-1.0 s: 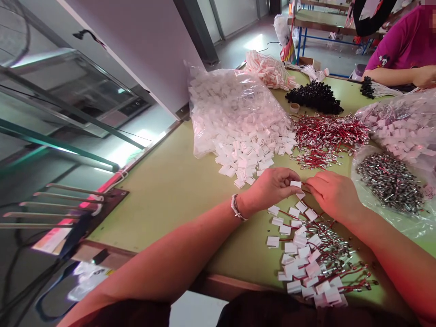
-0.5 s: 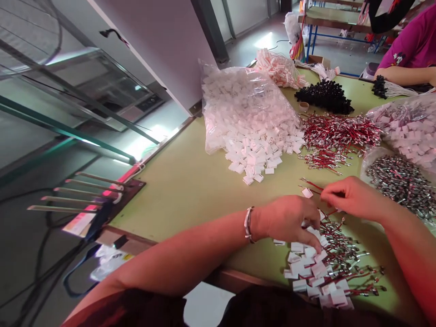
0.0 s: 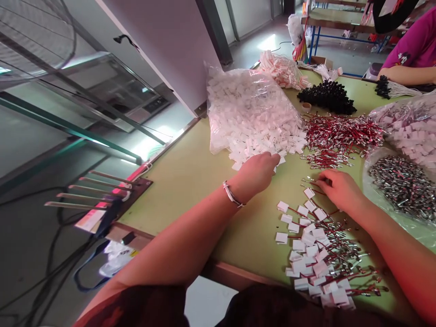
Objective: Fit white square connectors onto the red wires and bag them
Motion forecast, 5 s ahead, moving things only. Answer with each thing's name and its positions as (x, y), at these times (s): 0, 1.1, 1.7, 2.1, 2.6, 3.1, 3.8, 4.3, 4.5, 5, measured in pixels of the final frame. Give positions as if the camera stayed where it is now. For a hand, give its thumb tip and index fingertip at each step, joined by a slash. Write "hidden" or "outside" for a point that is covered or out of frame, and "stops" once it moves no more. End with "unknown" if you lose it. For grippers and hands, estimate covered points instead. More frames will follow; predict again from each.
white square connector: (276, 167) (303, 177) (310, 192) (301, 212) hidden hidden hidden hidden hidden hidden
red wire with metal ends: (311, 179) (315, 184) (316, 192) hidden hidden hidden hidden hidden hidden hidden
white square connector: hidden hidden hidden (288, 164) (292, 166) (305, 173) (311, 190) hidden hidden hidden
red wire with metal ends: hidden hidden hidden (311, 182) (313, 179) (313, 180) (317, 193) hidden hidden hidden
left hand: (270, 172)/(273, 169) (301, 179)/(304, 177) (310, 192)/(311, 192) (316, 221)/(306, 219) (291, 168)/(294, 165) (306, 174)/(304, 172) (313, 198)/(314, 191) (286, 163)/(286, 162) stops
right hand: (319, 181)/(319, 184) (317, 186)/(322, 197) (312, 193)/(318, 202) (318, 191)/(318, 195) (318, 180)/(320, 184) (317, 183)/(320, 193) (314, 197)/(325, 208) (320, 188)/(318, 186) (322, 192)/(319, 192) (319, 190)/(322, 194)

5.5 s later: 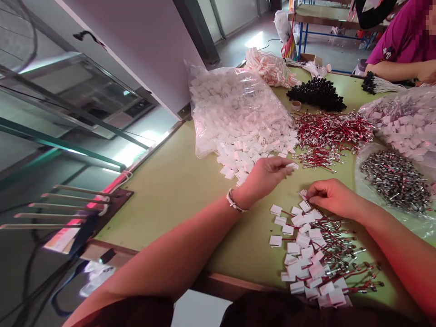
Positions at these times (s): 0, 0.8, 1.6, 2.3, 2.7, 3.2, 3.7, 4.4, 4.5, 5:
white square connector: (292, 167) (303, 177) (306, 182) hidden hidden hidden hidden hidden hidden hidden
red wire with metal ends: (307, 194) (312, 180) (311, 182) (319, 205) (314, 203) (314, 203) (314, 203) (314, 203) (314, 203) hidden
white square connector: hidden hidden hidden hidden (286, 159) (290, 161) (298, 169) (303, 179) stops
red wire with metal ends: hidden hidden hidden hidden (312, 163) (313, 169) (310, 175) (311, 179) stops
left hand: (294, 168)/(295, 171) (300, 176)/(307, 176) (307, 182)/(312, 184) (317, 203)/(309, 207) (280, 161)/(284, 164) (289, 165)/(294, 160) (297, 169)/(300, 164) (304, 183)/(308, 178) (304, 183)/(309, 180) (311, 181)/(318, 173)
right hand: (308, 202)/(307, 201) (315, 185)/(313, 191) (316, 184)/(313, 191) (319, 168)/(319, 171) (320, 167)/(316, 171) (319, 173)/(317, 177) (318, 178)/(315, 183) (316, 180)/(316, 188) stops

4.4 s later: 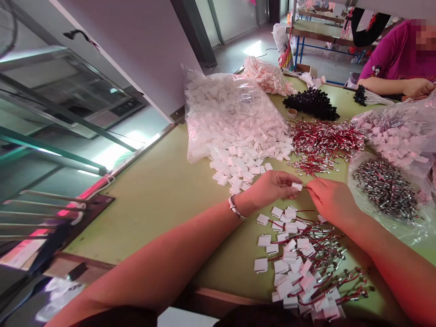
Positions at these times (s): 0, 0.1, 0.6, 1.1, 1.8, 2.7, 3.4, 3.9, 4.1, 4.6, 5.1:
white square connector: (297, 186) (296, 188) (296, 185) hidden hidden hidden (284, 202) stops
red wire with metal ends: (305, 187) (305, 189) (306, 186) (320, 181) (317, 181) (324, 186) (305, 203) stops
small metal terminal: hidden hidden hidden hidden (322, 181) (326, 187) (317, 205) stops
red wire with metal ends: hidden hidden hidden hidden hidden hidden (319, 168) (320, 176) (323, 180) (322, 191) (319, 183)
small metal terminal: hidden hidden hidden hidden hidden hidden hidden (348, 170) (328, 180) (325, 191) hidden
left hand: (298, 191)/(302, 185) (298, 191)/(303, 187) (305, 189)/(312, 180) (314, 178)/(316, 187) (317, 182)/(318, 191) (322, 183)/(320, 188) (316, 168)/(316, 172) (321, 178)/(317, 186) (325, 183)/(322, 191) (322, 190)/(320, 194) (316, 184)/(319, 190)
right hand: (310, 188)/(310, 195) (309, 190)/(308, 196) (308, 188)/(308, 193) (363, 184)/(365, 186) (325, 181)/(321, 185) (322, 194)/(325, 204) (356, 178)/(357, 181) (348, 175)/(346, 178) (330, 182)/(328, 187) (325, 190)/(330, 200) (328, 189)/(316, 181)

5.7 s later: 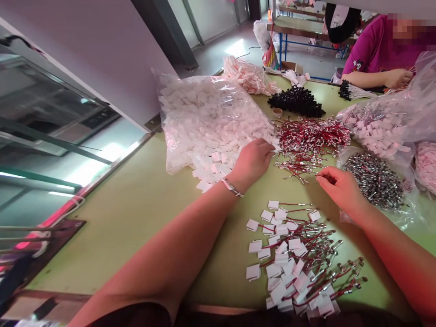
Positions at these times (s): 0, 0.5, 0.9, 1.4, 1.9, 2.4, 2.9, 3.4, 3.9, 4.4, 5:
red wire with metal ends: (311, 176) (310, 180) (312, 186) (314, 189) (299, 220) hidden hidden hidden hidden hidden hidden
white square connector: (275, 150) (298, 171) (305, 176) (308, 184) (290, 217) hidden hidden hidden hidden hidden hidden
red wire with metal ends: hidden hidden hidden hidden hidden (306, 166) (301, 162) (308, 176) (308, 179) (311, 184) (312, 164)
small metal terminal: hidden hidden hidden hidden hidden hidden hidden (314, 176) (314, 179) (313, 184) (325, 167)
left hand: (274, 152)/(277, 152) (297, 167)/(300, 166) (304, 176)/(303, 173) (307, 186)/(305, 184) (299, 175)/(303, 175) (301, 167)/(302, 172) (300, 167)/(300, 170) (309, 182)/(312, 182) (313, 183)/(310, 190) (313, 184)/(312, 187) (293, 160)/(294, 162)
right hand: (317, 178)/(316, 181) (318, 181)/(316, 187) (313, 188)/(315, 196) (312, 192)/(317, 199) (300, 214)/(304, 226) (356, 173)/(357, 177) (350, 175)/(351, 179) (320, 179)/(317, 182) (318, 180)/(315, 186) (316, 184)/(318, 192) (326, 171)/(325, 180)

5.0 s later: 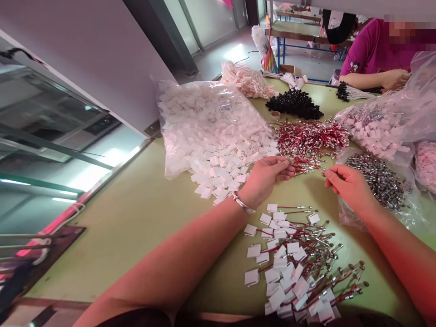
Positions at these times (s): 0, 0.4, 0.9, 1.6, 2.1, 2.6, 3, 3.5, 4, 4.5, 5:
red wire with metal ends: (310, 166) (307, 177) (316, 174) (309, 182) (309, 179) (308, 181) (312, 176) (313, 179) (311, 182) (306, 192) (304, 206)
white square connector: hidden hidden hidden (267, 160) (301, 168) (301, 168) (302, 170) (305, 171) (305, 182) (299, 191) (290, 203)
red wire with metal ends: hidden hidden hidden hidden hidden hidden hidden hidden hidden (295, 164) (310, 176)
left hand: (291, 163)/(292, 165) (306, 172)/(308, 176) (267, 156)/(266, 160) (268, 162)/(266, 164) (302, 166)/(301, 173) (301, 167)/(301, 174) (305, 169)/(305, 176) (309, 173)/(308, 177) (310, 179)/(304, 190) (297, 164)/(296, 171) (304, 186)/(307, 190)
right hand: (324, 174)/(323, 182) (312, 185)/(310, 186) (319, 179)/(314, 179) (315, 185)/(309, 189) (315, 184)/(313, 190) (315, 185)/(314, 192) (318, 182)/(318, 191) (317, 181)/(318, 191) (315, 183)/(314, 190) (306, 194)/(306, 200) (323, 172)/(319, 166)

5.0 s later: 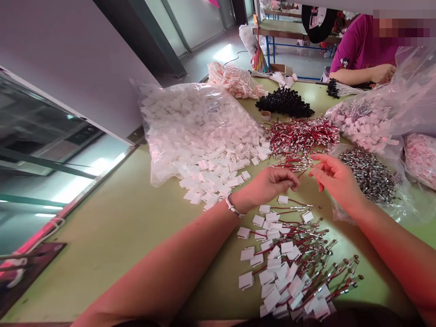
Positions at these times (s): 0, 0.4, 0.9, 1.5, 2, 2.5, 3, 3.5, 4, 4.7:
red wire with metal ends: (301, 174) (301, 176) (304, 202) (298, 181) (301, 190) (298, 177) (305, 176) (302, 178) (303, 186) (303, 191)
small metal terminal: hidden hidden hidden (303, 179) (304, 191) hidden hidden hidden hidden hidden
white square connector: hidden hidden hidden hidden hidden hidden (265, 152) (292, 174) (293, 181) (295, 185)
left hand: (295, 185)/(298, 189) (298, 180)/(299, 185) (302, 200)/(297, 211) (299, 182)/(295, 196) (287, 194)/(290, 197) (293, 177)/(297, 182) (262, 161)/(266, 162) (295, 179)/(294, 172) (295, 185)/(296, 180) (297, 192)/(300, 185)
right hand: (313, 170)/(310, 163) (310, 174)/(306, 176) (339, 169)/(336, 172) (307, 181)/(301, 182) (306, 192)/(305, 199) (306, 184)/(298, 177) (308, 180)/(305, 182) (308, 181)/(308, 189) (308, 190)/(309, 200) (308, 194)/(311, 203)

